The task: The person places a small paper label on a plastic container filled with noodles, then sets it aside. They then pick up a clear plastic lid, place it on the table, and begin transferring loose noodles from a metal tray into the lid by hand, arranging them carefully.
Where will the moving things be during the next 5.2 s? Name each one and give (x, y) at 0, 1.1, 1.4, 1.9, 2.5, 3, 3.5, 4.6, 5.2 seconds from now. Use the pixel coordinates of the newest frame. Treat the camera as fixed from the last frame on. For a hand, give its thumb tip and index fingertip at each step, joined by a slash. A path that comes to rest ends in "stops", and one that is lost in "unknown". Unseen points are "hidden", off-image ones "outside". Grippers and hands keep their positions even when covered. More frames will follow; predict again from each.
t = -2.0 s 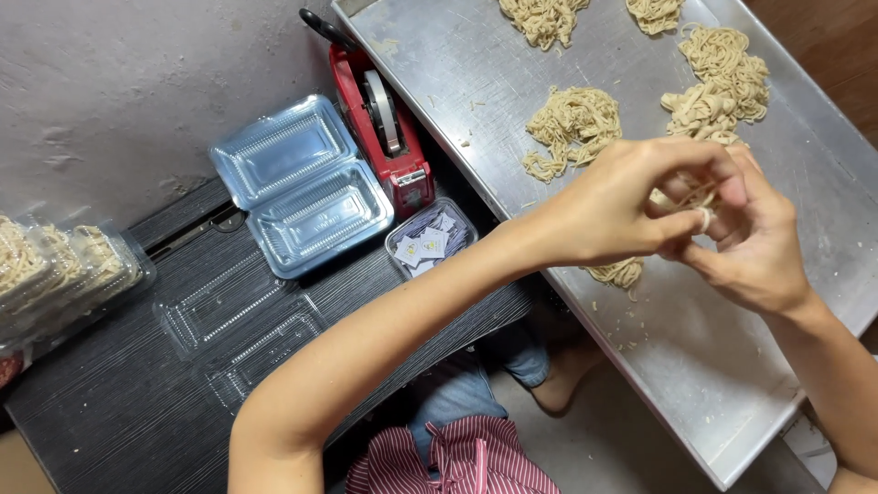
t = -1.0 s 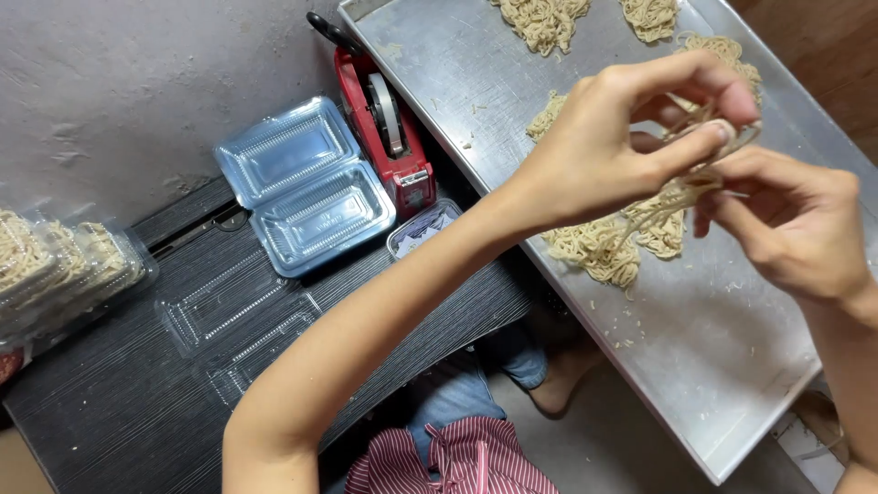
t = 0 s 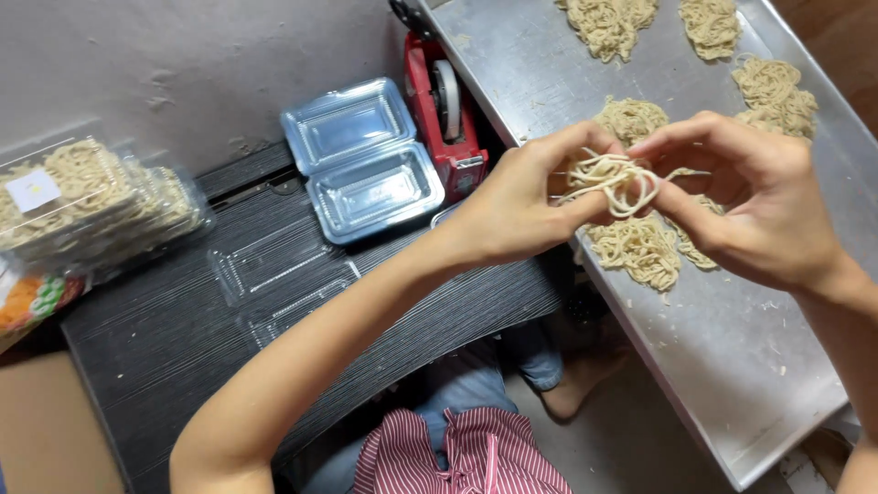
small bunch of noodles: (612, 182) (258, 308) (211, 315) (252, 301) (249, 307) (227, 317) (254, 306) (253, 326) (245, 329)
left hand: (636, 195)/(623, 177) (285, 305)/(281, 276) (255, 301)/(251, 274) (266, 298)/(259, 285) (266, 304)/(263, 294) (254, 303)/(251, 292) (258, 304)/(252, 288) (278, 324)/(264, 285) (263, 306)/(263, 301)
right hand: (636, 189)/(636, 155) (254, 297)/(269, 283) (210, 302)/(231, 304) (319, 326)/(305, 304) (270, 278)/(271, 281) (273, 285)/(277, 286) (272, 323)/(266, 298) (218, 309)/(219, 308) (255, 284)/(258, 285)

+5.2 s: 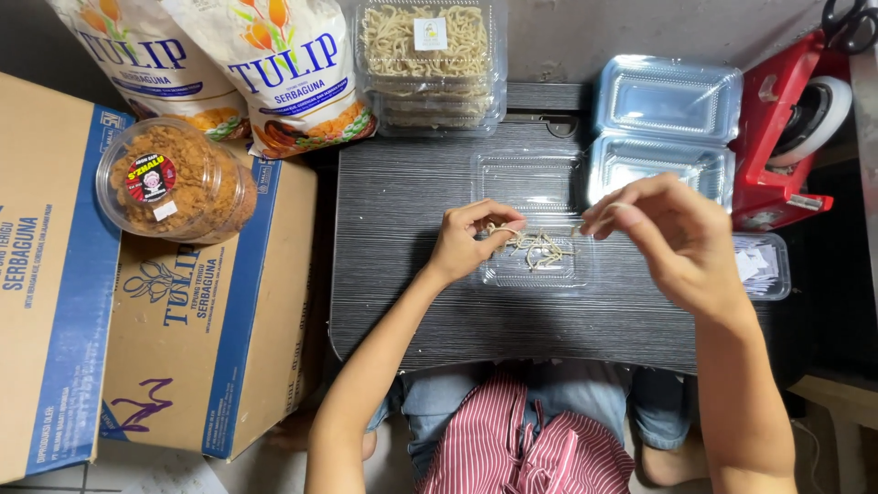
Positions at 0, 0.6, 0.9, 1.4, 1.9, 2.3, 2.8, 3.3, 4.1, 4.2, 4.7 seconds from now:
left hand: (519, 227)/(521, 223) (520, 239)/(532, 214) (520, 232)/(529, 215) (513, 226)/(512, 210) (522, 239)/(522, 216) (507, 231)/(513, 214) (507, 230)/(509, 211) (506, 228)/(498, 206) (495, 218)/(485, 201) stops
right hand: (618, 212)/(614, 214) (522, 246)/(531, 216) (532, 236)/(532, 226) (543, 237)/(544, 232) (532, 228)/(535, 225) (575, 217)/(569, 226) (617, 208)/(607, 217) (559, 226)/(546, 232) (562, 250)/(560, 230) (558, 247)/(555, 232) (551, 239)/(531, 224)

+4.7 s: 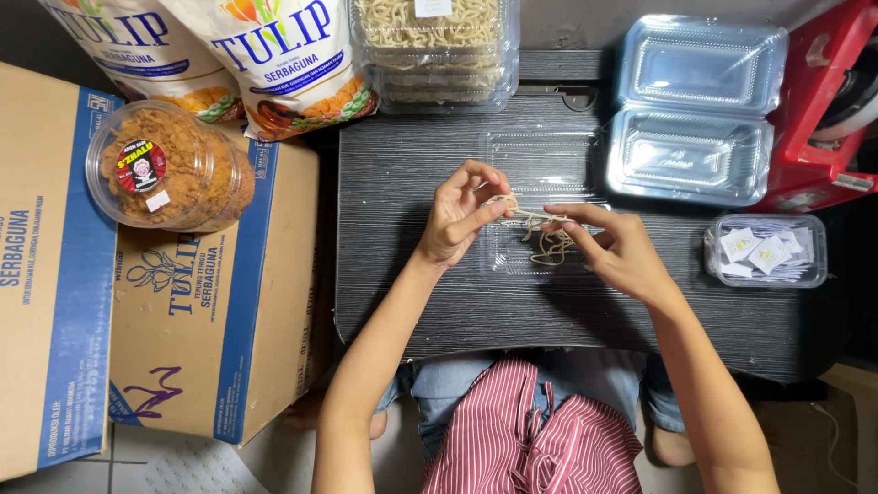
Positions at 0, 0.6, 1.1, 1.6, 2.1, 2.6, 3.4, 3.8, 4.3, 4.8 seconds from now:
left hand: (504, 205)/(495, 182) (505, 199)/(497, 179) (499, 197)/(489, 178) (502, 199)/(492, 180) (507, 204)/(499, 183) (502, 202)/(493, 180) (513, 211)/(506, 188) (525, 214)/(519, 192) (518, 209)/(514, 190) (522, 222)/(521, 195)
right hand: (564, 223)/(543, 207) (588, 260)/(557, 276) (603, 247)/(576, 249) (571, 260)/(561, 244) (545, 240)/(537, 237) (549, 247)/(545, 244) (576, 236)/(571, 235) (636, 236)/(619, 243) (682, 222)/(667, 227) (624, 217)/(613, 214)

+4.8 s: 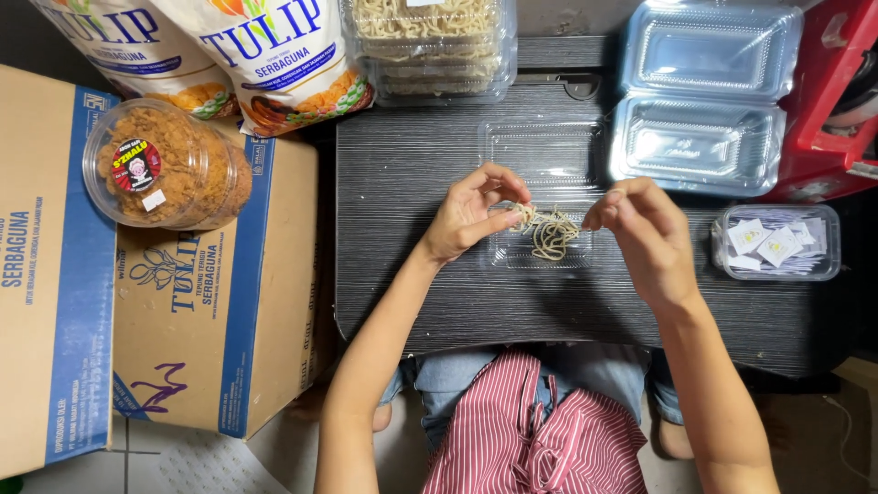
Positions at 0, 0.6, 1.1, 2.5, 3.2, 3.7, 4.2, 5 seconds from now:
left hand: (520, 216)/(519, 187) (527, 224)/(525, 191) (509, 190)/(502, 172) (533, 221)/(534, 200) (530, 213)/(534, 199) (515, 196)/(524, 189) (518, 194)/(520, 187) (540, 230)/(535, 238)
right hand: (625, 209)/(613, 206) (539, 225)/(541, 214) (558, 245)/(564, 238) (579, 209)/(578, 196) (533, 218)/(539, 204) (585, 197)/(582, 193) (640, 190)/(629, 190) (632, 197)/(625, 195)

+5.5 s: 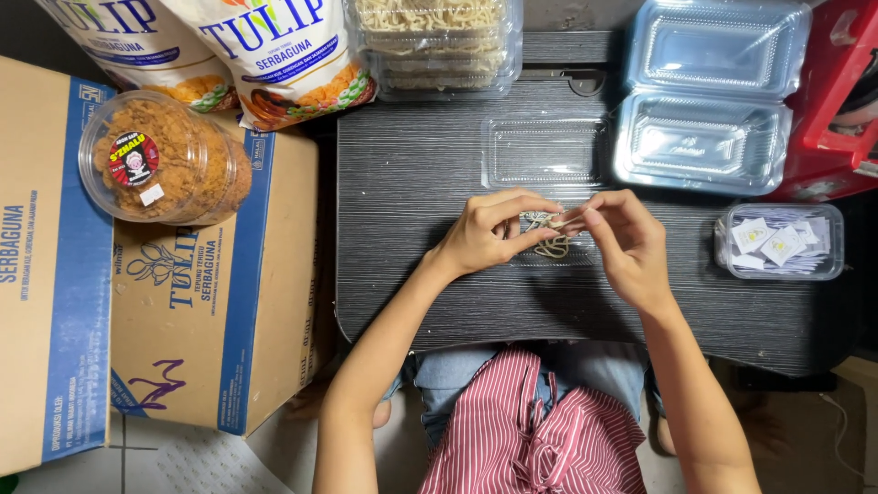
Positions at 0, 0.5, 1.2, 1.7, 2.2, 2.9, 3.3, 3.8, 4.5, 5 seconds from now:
small bunch of noodles: (553, 236) (553, 234) (540, 236) (537, 234) (527, 230) (533, 238) stops
left hand: (550, 230)/(557, 209) (544, 223)/(552, 229) (536, 214)/(544, 203) (538, 216)/(547, 199) (522, 194)/(530, 187) (519, 217)/(531, 232) (516, 211)/(526, 222) (530, 206)/(515, 215) (523, 198)/(515, 200) (530, 209)/(519, 213)
right hand: (586, 211)/(583, 208) (590, 206)/(586, 205) (564, 228)/(561, 226) (538, 225)/(550, 208) (539, 234)/(540, 234) (535, 220)/(537, 209) (563, 219)/(566, 220) (551, 243)/(549, 240) (530, 248)/(530, 246) (539, 273)/(532, 266)

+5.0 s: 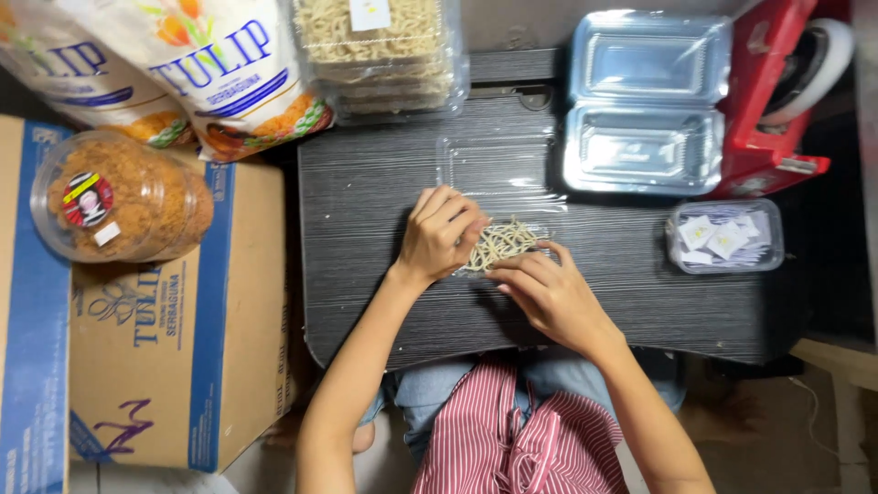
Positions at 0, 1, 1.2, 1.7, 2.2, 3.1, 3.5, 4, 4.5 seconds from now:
small bunch of noodles: hidden outside outside outside outside outside (589, 186) (492, 173) (494, 174)
left hand: (484, 222)/(477, 226) outside outside outside outside outside (591, 157)/(599, 137) (463, 188)/(488, 155) (515, 169)/(515, 158)
right hand: (500, 282)/(493, 276) outside outside outside outside outside (600, 196)/(596, 166) (513, 170)/(510, 143) (518, 160)/(499, 153)

